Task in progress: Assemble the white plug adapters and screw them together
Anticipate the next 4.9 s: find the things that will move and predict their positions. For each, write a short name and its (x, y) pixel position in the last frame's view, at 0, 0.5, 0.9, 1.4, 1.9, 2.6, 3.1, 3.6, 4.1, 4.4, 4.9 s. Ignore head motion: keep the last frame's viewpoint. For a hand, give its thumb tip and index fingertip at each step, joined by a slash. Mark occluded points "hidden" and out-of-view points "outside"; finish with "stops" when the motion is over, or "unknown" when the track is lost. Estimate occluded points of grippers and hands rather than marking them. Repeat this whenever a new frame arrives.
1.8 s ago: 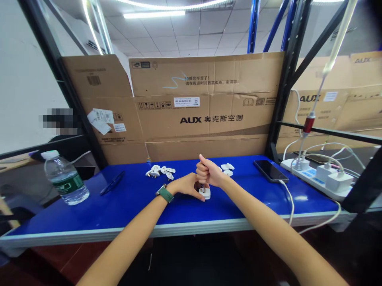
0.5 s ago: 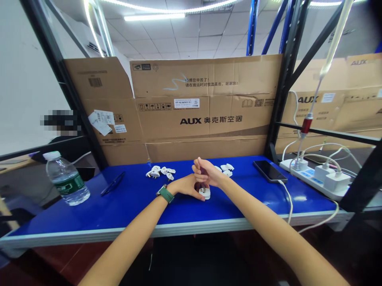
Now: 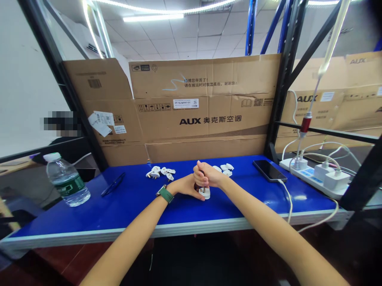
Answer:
small screwdriver: (201, 174) (199, 173) (200, 172) (199, 172) (198, 173) (204, 170) (210, 168) (211, 166) (211, 166) (211, 166) hidden
white plug adapter with pins: (205, 193) (205, 193) (205, 193) (205, 193) (204, 193) (205, 193) (204, 194) (204, 194) (204, 193) (202, 193) (191, 161)
left hand: (205, 202)/(208, 190) (204, 202)/(208, 190) (205, 202)/(209, 189) (205, 201)/(208, 189) (205, 202)/(208, 190) (205, 202)/(209, 190) (207, 186)/(208, 185) (204, 182)/(203, 182) (205, 199)/(210, 187) (204, 201)/(208, 192) (196, 165)/(193, 158)
right hand: (196, 161)/(202, 175) (196, 163)/(196, 169) (196, 158)/(194, 167) (195, 160)/(194, 170) (195, 163)/(193, 172) (203, 152)/(203, 159) (213, 147)/(213, 154) (216, 146)/(216, 153) (215, 147)/(215, 153) (215, 147)/(216, 153) (206, 149)/(208, 154)

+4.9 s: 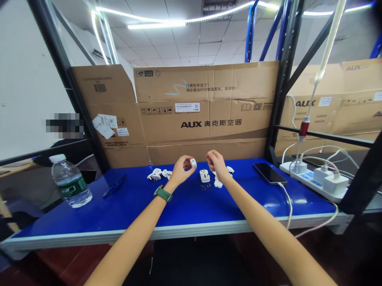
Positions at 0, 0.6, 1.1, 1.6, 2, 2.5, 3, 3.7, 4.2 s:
small screwdriver: hidden hidden (237, 177) (237, 175) (226, 172) (210, 167) (208, 174) (204, 177) (203, 179)
white plug adapter with pins: (192, 164) (194, 166) (183, 174) (180, 174) (176, 174) stops
white plug cover: hidden (201, 160) (214, 170) hidden hidden hidden hidden hidden hidden
white plug adapter with pins: (205, 179) (205, 179) (205, 179) (205, 179) (204, 179) (201, 180) (203, 198) stops
left hand: (197, 168)/(194, 160) (198, 171)/(194, 165) (188, 174)/(184, 174) (187, 171)/(188, 168) (203, 182)/(205, 177) (201, 181)/(204, 173) (201, 202)/(207, 194) stops
right hand: (207, 152)/(209, 157) (201, 161)/(202, 162) (218, 171)/(218, 168) (215, 166)/(216, 163) (207, 152)/(212, 164) (213, 149)/(218, 164) (211, 149)/(218, 162) (200, 159)/(209, 171) (197, 163)/(206, 173)

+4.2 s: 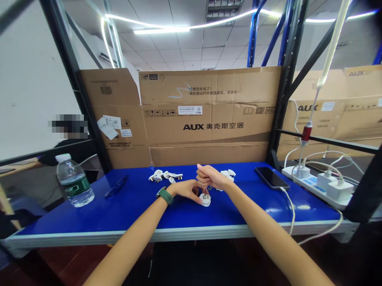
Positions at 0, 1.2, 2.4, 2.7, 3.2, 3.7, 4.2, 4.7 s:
right hand: (198, 166)/(208, 176) (198, 169)/(201, 175) (198, 165)/(202, 175) (199, 165)/(207, 176) (198, 171)/(205, 178) (197, 170)/(202, 176) (198, 171)/(199, 180) (198, 171)/(194, 181)

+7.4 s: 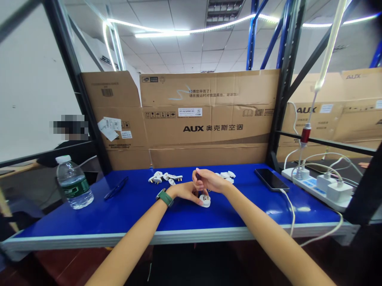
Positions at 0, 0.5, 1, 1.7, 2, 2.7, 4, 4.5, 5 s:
right hand: (197, 170)/(196, 181) (197, 171)/(197, 182) (197, 170)/(196, 179) (198, 165)/(200, 179) (199, 170)/(200, 178) (202, 168)/(201, 180) (204, 160)/(200, 169) (202, 162)/(201, 171) (205, 159)/(208, 170)

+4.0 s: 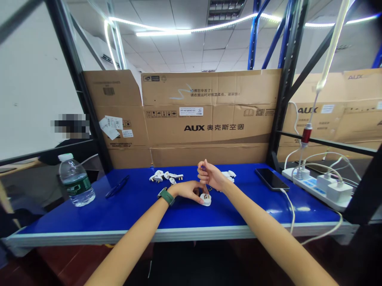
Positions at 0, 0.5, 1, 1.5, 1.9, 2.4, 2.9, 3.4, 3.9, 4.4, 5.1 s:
white plug adapter with pins: (206, 199) (206, 200) (206, 199) (202, 198) (200, 199) (200, 197) (200, 196) (200, 197) (200, 195) (200, 195) (198, 180)
left hand: (204, 205)/(209, 197) (204, 206)/(209, 196) (204, 206)/(209, 197) (200, 203)/(201, 195) (198, 204)/(200, 197) (198, 202)/(198, 196) (199, 202)/(200, 193) (199, 202)/(200, 193) (199, 202)/(202, 194) (199, 202)/(201, 194) (201, 186)/(200, 179)
right hand: (205, 159)/(201, 168) (203, 162)/(202, 170) (206, 159)/(209, 169) (200, 193)/(199, 194) (204, 197)/(199, 197) (203, 196)/(198, 191) (202, 193)/(201, 193) (203, 193)/(201, 193) (206, 181)/(204, 182) (207, 185)/(207, 186) (203, 176)/(200, 176)

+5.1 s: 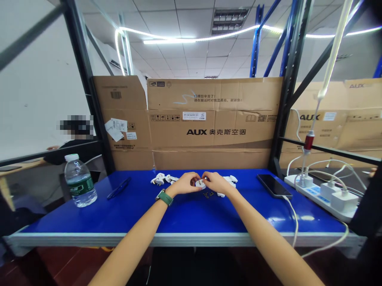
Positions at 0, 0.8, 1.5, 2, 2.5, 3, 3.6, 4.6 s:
white plug adapter with pins: (200, 184) (199, 174) (199, 174) (199, 175) (199, 175) (197, 174) (192, 177) (190, 184)
white plug cover: hidden hidden hidden hidden hidden (202, 174) (212, 169) (214, 178)
left hand: (202, 190)/(201, 183) (201, 178)/(200, 172) (202, 177)/(200, 174) (202, 178)/(200, 175) (202, 178)/(200, 175) (202, 179)/(199, 175) (195, 182)/(195, 176) (192, 188)/(193, 184)
right hand: (205, 180)/(202, 180) (201, 180)/(199, 171) (200, 181)/(199, 173) (201, 181)/(199, 174) (201, 181)/(199, 174) (203, 180)/(201, 173) (210, 173)/(212, 165) (216, 181)/(214, 177)

